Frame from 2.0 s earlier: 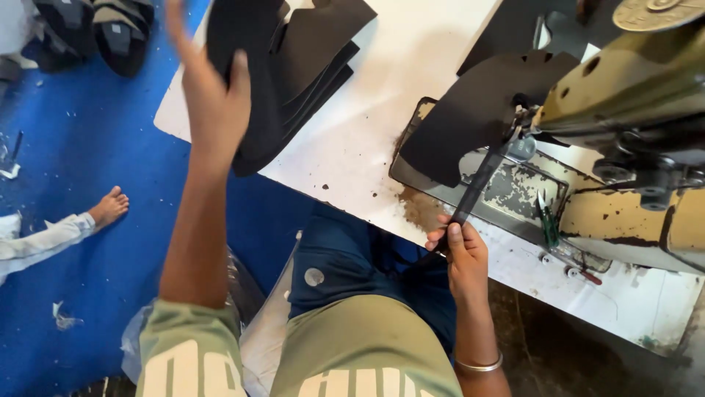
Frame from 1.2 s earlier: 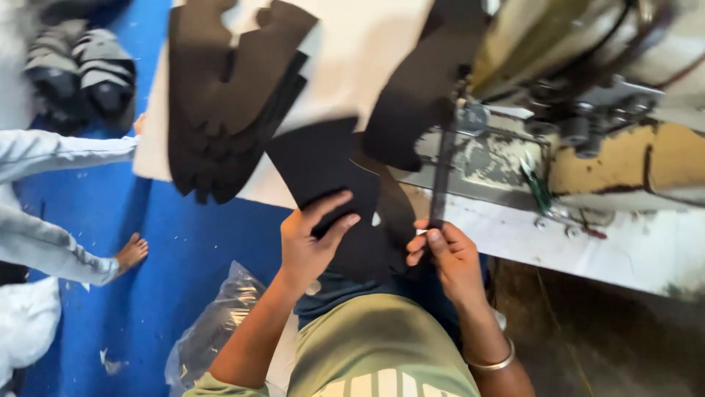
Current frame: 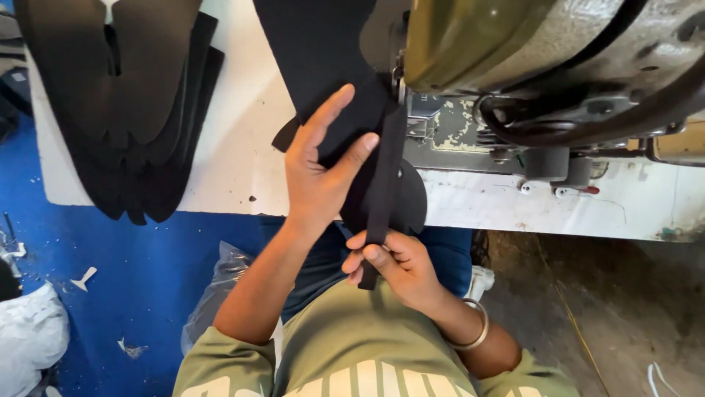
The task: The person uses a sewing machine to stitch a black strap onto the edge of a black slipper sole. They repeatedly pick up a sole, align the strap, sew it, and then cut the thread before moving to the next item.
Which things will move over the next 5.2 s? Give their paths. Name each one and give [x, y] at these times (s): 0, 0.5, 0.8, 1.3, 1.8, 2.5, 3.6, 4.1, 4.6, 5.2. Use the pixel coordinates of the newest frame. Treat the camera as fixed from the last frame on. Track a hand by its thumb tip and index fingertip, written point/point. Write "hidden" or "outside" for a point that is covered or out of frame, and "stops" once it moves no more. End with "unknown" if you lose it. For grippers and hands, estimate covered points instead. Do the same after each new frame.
black strap: [384, 182] [381, 214] hidden hidden hidden hidden [395, 190] [405, 174] [393, 177] [383, 195]
black shoe cutout: [347, 99] [348, 98] [349, 103] [355, 108] [352, 108] [373, 126] [382, 98] stops
left hand: [373, 142]/[349, 94] [383, 143]/[381, 117] [394, 162]/[403, 142] [392, 160]/[398, 144] [386, 167]/[393, 155] [393, 168]/[401, 151] [403, 155]/[408, 131] [401, 156]/[410, 129] [396, 152]/[405, 128] [397, 149]/[408, 128]
right hand: [372, 250]/[354, 244] [373, 249]/[359, 247] [447, 170]/[428, 166] outside unknown

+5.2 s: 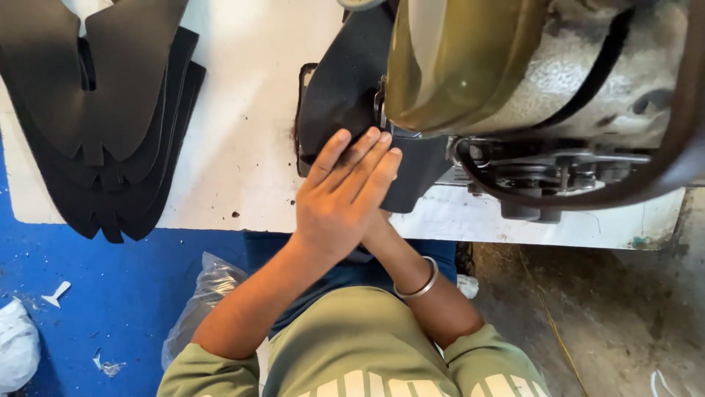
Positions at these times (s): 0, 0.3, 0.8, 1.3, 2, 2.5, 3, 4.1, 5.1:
black strap: [369, 214] [363, 224] [354, 241] [374, 254] [397, 275] [388, 233] [391, 217] [380, 199] [368, 171]
black shoe cutout: [369, 116] [368, 111] [389, 129] [397, 170] [398, 160] [373, 110] [360, 87] [337, 100] [324, 94]
left hand: [382, 167]/[393, 148] [347, 152]/[339, 131] [383, 176]/[383, 168] [391, 218]/[395, 211] [391, 190]/[400, 177] [386, 164]/[397, 152] [386, 154]/[397, 137] [388, 162]/[395, 146] [355, 256]/[361, 247]
right hand: [345, 153]/[358, 130] [319, 136]/[339, 118] [397, 245]/[390, 229] [371, 264]/[375, 234] [401, 338]/[394, 314] [424, 151]/[442, 123] [398, 166]/[415, 141] [389, 166]/[403, 167] [385, 189]/[364, 178]

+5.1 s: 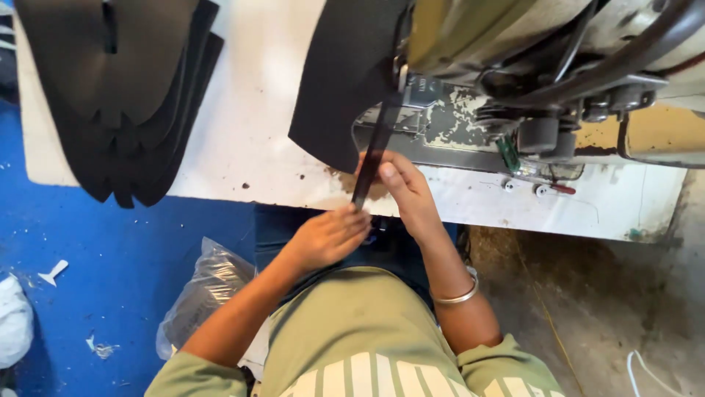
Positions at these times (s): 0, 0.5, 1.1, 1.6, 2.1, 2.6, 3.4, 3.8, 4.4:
black strap: [373, 154] [397, 151] [392, 144] [394, 141] [391, 161] [392, 175] [379, 177] [382, 214] [362, 211]
black shoe cutout: [110, 55] [110, 55] [109, 45] [141, 144] [273, 191] [353, 110] [350, 99] [344, 101] [378, 113]
left hand: [356, 236]/[362, 228] [176, 104]/[145, 84] [150, 24]/[112, 2] [143, 170]/[37, 162] [289, 218]/[274, 197] [374, 156]/[363, 115] [372, 129]/[352, 84] [380, 151]/[396, 132] [383, 157]/[392, 143]
right hand: [389, 169]/[370, 160] [383, 189]/[370, 189] [374, 192]/[361, 192] [384, 195]/[370, 195] [387, 220]/[369, 218] [385, 251]/[364, 249] [365, 242]/[348, 241] [386, 238]/[372, 234] [416, 196]/[426, 169]

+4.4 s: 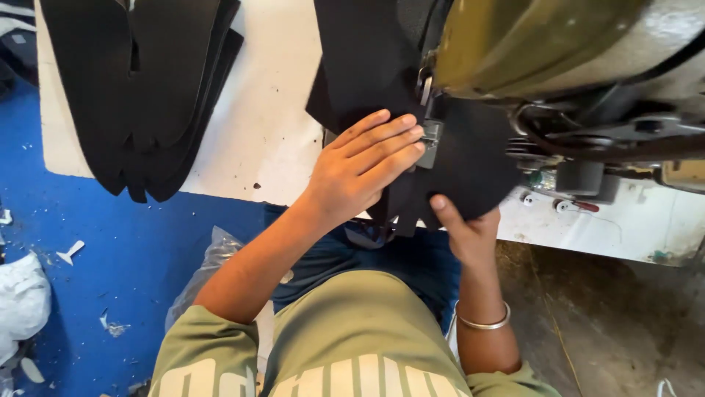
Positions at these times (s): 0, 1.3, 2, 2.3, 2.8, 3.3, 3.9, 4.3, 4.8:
black strap: [380, 215] [418, 191] [397, 207] [390, 205] [403, 191] [411, 210] [408, 191] [392, 185] [386, 201]
black shoe cutout: [402, 110] [407, 95] [407, 94] [396, 89] [407, 93] [395, 92] [389, 75] [361, 86] [372, 99]
left hand: [406, 160]/[418, 146] [419, 149]/[429, 129] [416, 145]/[427, 132] [407, 139]/[418, 125] [412, 147]/[420, 133] [418, 148]/[428, 130] [419, 148]/[429, 127] [418, 148]/[430, 134] [402, 167]/[415, 159]
right hand: [436, 200]/[449, 172] [406, 172]/[420, 140] [361, 140]/[385, 124] [349, 114]/[390, 105] [410, 208]/[406, 198] [431, 155]/[448, 133] [415, 165]/[421, 139] [401, 176]/[409, 154] [400, 176]/[415, 142]

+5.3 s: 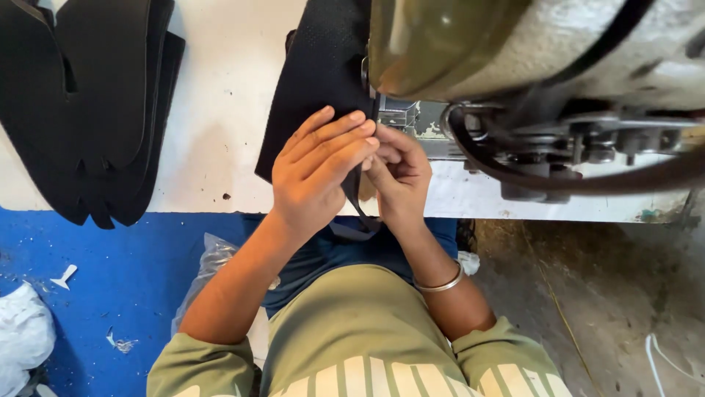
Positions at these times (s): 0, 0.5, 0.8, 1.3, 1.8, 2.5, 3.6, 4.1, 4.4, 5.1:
black strap: [354, 190] [359, 187] [358, 181] [365, 185] [342, 157] [368, 152] [378, 187] [373, 188] [365, 188] [362, 227]
black shoe cutout: [317, 83] [317, 72] [316, 56] [343, 29] [294, 81] [294, 81] [294, 81] [294, 81] hidden hidden
black shoe cutout: [73, 86] [73, 86] [73, 86] [73, 86] [73, 86] [100, 87] [293, 184] [323, 134] [321, 116] [322, 111]
left hand: [361, 148]/[371, 137] [369, 143]/[374, 129] [370, 137]/[373, 122] [386, 150]/[385, 129] [327, 252]/[331, 244] [87, 69]/outside [329, 193]/[305, 162] [348, 158]/[319, 113] [345, 149]/[312, 101] [360, 147]/[353, 125]
right hand: [369, 158]/[379, 128] [376, 136]/[402, 135] [381, 132]/[387, 127] [423, 74]/[418, 75] [449, 75]/[427, 95] [354, 190]/[358, 179] [372, 262]/[367, 235] [366, 273]/[359, 245] [351, 277]/[343, 257] [354, 273]/[344, 258]

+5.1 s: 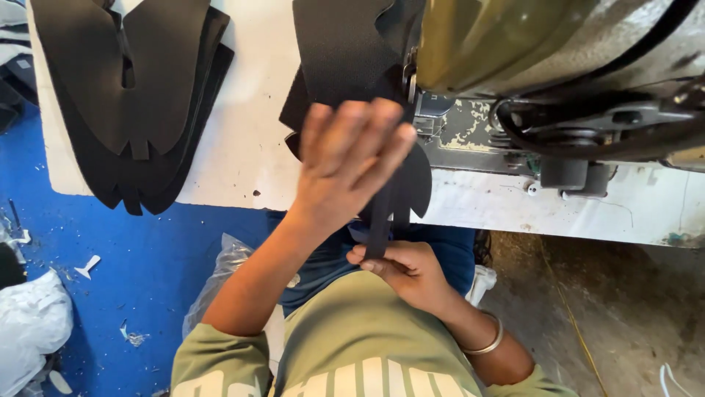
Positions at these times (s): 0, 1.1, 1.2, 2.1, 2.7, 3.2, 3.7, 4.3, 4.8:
black strap: [380, 221] [402, 192] [403, 190] [411, 170] [394, 173] [393, 188] [394, 189] [405, 190] [387, 187]
black shoe cutout: [358, 94] [389, 101] [389, 100] [388, 95] [389, 97] [380, 91] [381, 88] [370, 72] [356, 84]
left hand: [388, 135]/[386, 109] [404, 151]/[408, 136] [404, 149]/[408, 134] [408, 137]/[414, 115] [404, 140]/[411, 123] [397, 147]/[410, 127] [404, 145]/[413, 125] [399, 145]/[411, 126] [394, 143]/[406, 128]
right hand: [369, 265]/[360, 250] [435, 171]/[441, 143] [436, 166]/[443, 137] [417, 155]/[423, 130] [370, 172]/[387, 141] [348, 183]/[349, 156] [439, 130]/[461, 102] [409, 159]/[416, 138] [400, 165]/[410, 136]

